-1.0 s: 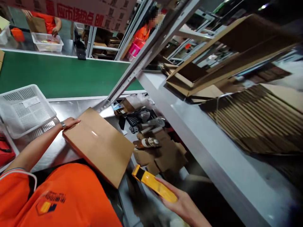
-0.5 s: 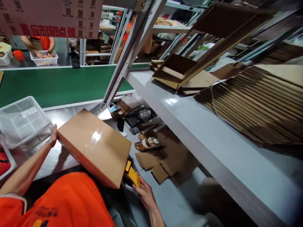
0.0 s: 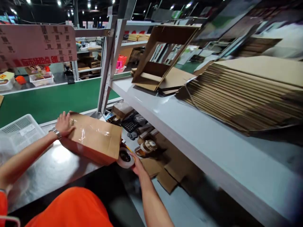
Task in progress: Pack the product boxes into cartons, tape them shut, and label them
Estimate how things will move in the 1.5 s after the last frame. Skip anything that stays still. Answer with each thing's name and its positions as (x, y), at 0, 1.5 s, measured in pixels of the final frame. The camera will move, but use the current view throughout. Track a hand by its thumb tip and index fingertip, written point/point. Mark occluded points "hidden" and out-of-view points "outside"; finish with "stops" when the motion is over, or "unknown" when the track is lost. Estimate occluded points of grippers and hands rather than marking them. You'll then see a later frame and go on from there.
taped brown carton: (92, 137) (78, 131)
yellow tape dispenser with tape roll: (125, 156) (114, 176)
left hand: (81, 129)/(77, 115) (85, 98)/(79, 99)
right hand: (129, 150)/(124, 152) (116, 168)/(110, 164)

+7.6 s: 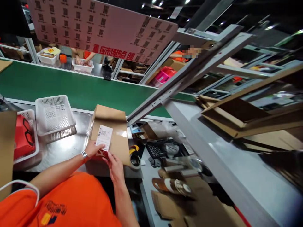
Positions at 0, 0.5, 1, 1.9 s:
white shipping label: (104, 137) (106, 137) (107, 145) (108, 148)

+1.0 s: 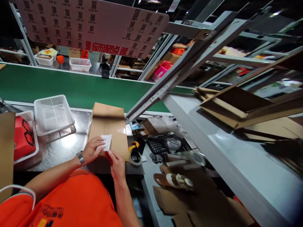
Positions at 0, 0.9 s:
left hand: (104, 147)/(105, 141) (101, 137)/(103, 144)

